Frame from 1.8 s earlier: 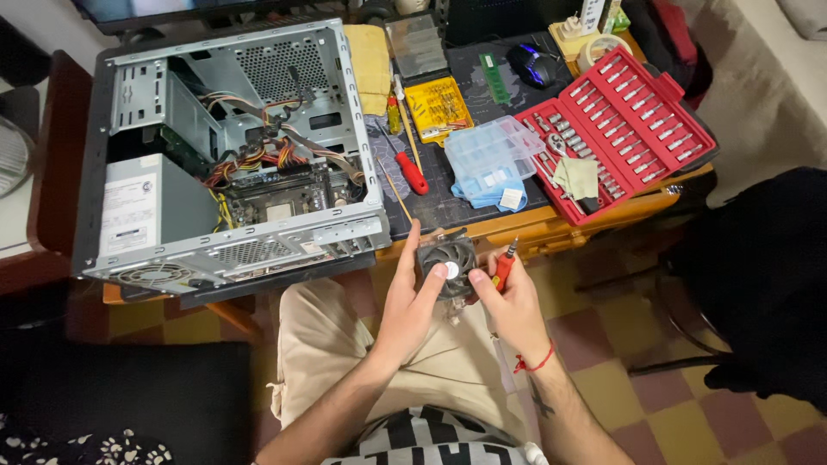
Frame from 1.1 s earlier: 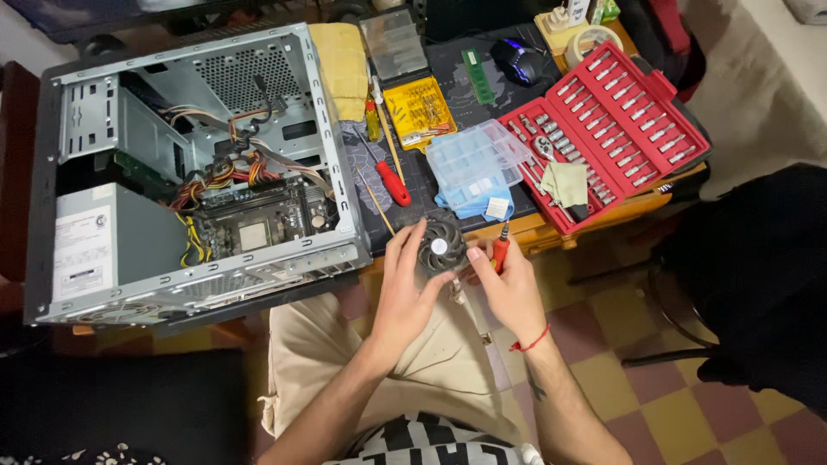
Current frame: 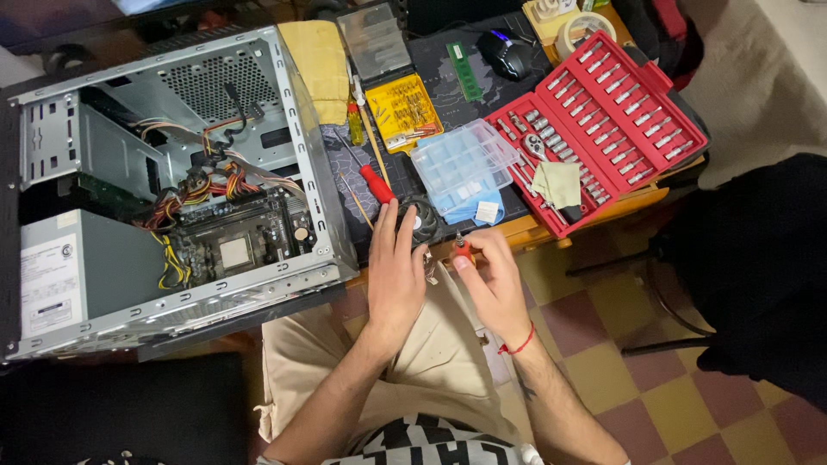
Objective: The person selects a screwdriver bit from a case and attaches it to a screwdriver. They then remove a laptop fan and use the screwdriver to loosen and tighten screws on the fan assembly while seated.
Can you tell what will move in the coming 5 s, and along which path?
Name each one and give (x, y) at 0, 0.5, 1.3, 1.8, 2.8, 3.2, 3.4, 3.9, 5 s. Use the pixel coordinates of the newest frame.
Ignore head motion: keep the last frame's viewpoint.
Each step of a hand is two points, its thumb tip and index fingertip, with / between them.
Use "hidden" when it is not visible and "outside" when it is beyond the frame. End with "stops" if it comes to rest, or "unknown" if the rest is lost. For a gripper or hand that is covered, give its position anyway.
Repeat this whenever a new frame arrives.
red interchangeable-bit screwdriver: (463, 253) (461, 256) (429, 279) (417, 288) (415, 258) (412, 236) (412, 228) stops
small metal screwdriver bit: (459, 235) (478, 245) (446, 279) hidden hidden hidden hidden hidden hidden
left hand: (423, 243)/(412, 207) (458, 279)/(452, 244) (434, 286)/(427, 270) (423, 296)/(414, 279) (414, 268)/(415, 249) (412, 242)/(409, 223) (413, 233)/(410, 214) stops
right hand: (460, 256)/(456, 249) (452, 262)/(457, 248) (447, 271)/(438, 270) (447, 278)/(436, 276) (380, 86)/(380, 83) (380, 101)/(381, 99) (382, 114)/(381, 109) (389, 118)/(391, 117) (380, 99)/(379, 98)

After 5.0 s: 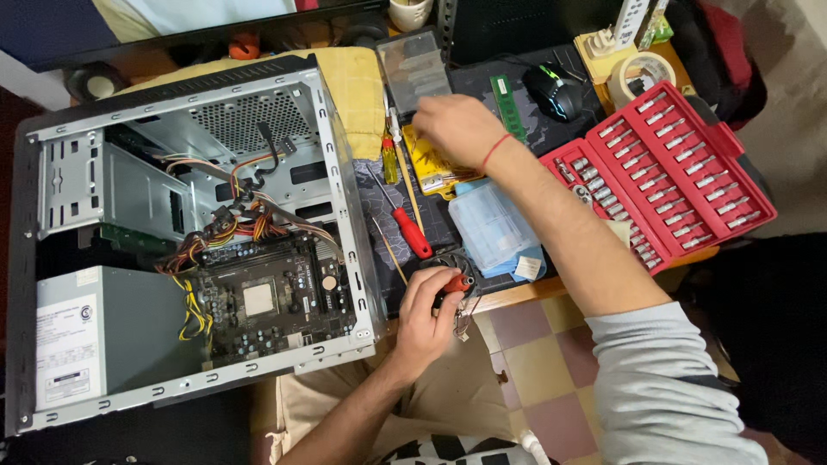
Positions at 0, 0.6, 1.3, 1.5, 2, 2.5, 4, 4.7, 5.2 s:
right hand: (422, 132)/(422, 131) (421, 168)/(414, 169) (416, 157)/(413, 158) (421, 141)/(421, 135) (419, 141)/(423, 138) (417, 147)/(425, 150) (418, 138)/(423, 138) (422, 133)/(421, 134) (418, 148)/(420, 144)

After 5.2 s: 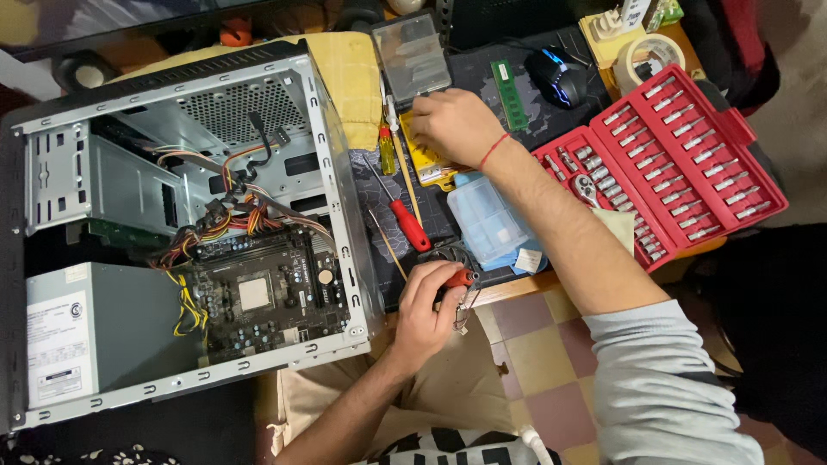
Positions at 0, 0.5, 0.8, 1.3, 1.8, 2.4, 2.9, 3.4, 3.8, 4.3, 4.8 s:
right hand: (417, 136)/(419, 132) (415, 142)/(417, 144) (419, 141)/(418, 143) (424, 136)/(409, 130) (429, 143)/(418, 144) (426, 156)/(416, 146) (427, 121)/(424, 118) (426, 126)/(419, 134) (471, 104)/(466, 102) (453, 155)/(456, 151) (442, 154)/(449, 150)

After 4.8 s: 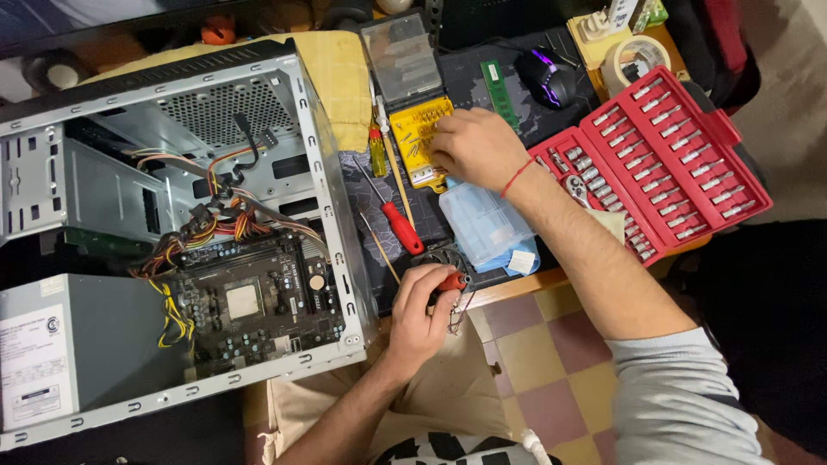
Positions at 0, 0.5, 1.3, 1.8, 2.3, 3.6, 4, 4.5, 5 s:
red interchangeable-bit screwdriver: (451, 282) (451, 283) (433, 427) outside outside (442, 411) (479, 403) (518, 369) (512, 354)
small metal screwdriver bit: hidden (433, 158) (472, 414) outside (473, 460) (460, 390) (491, 366) (520, 343) (510, 323)
left hand: (454, 291)/(449, 268) (454, 293)/(449, 271) (440, 449)/(431, 411) outside/(431, 441) outside/(434, 443) (443, 422)/(440, 403) (470, 421)/(476, 393) (448, 318)/(428, 263) (456, 318)/(419, 256)
right hand: (432, 156)/(439, 152) (439, 161)/(433, 154) (473, 425)/(459, 346) outside (476, 455)/(474, 459) (468, 433)/(468, 406) (469, 412)/(480, 380) (518, 386)/(518, 360) (515, 369)/(513, 344)

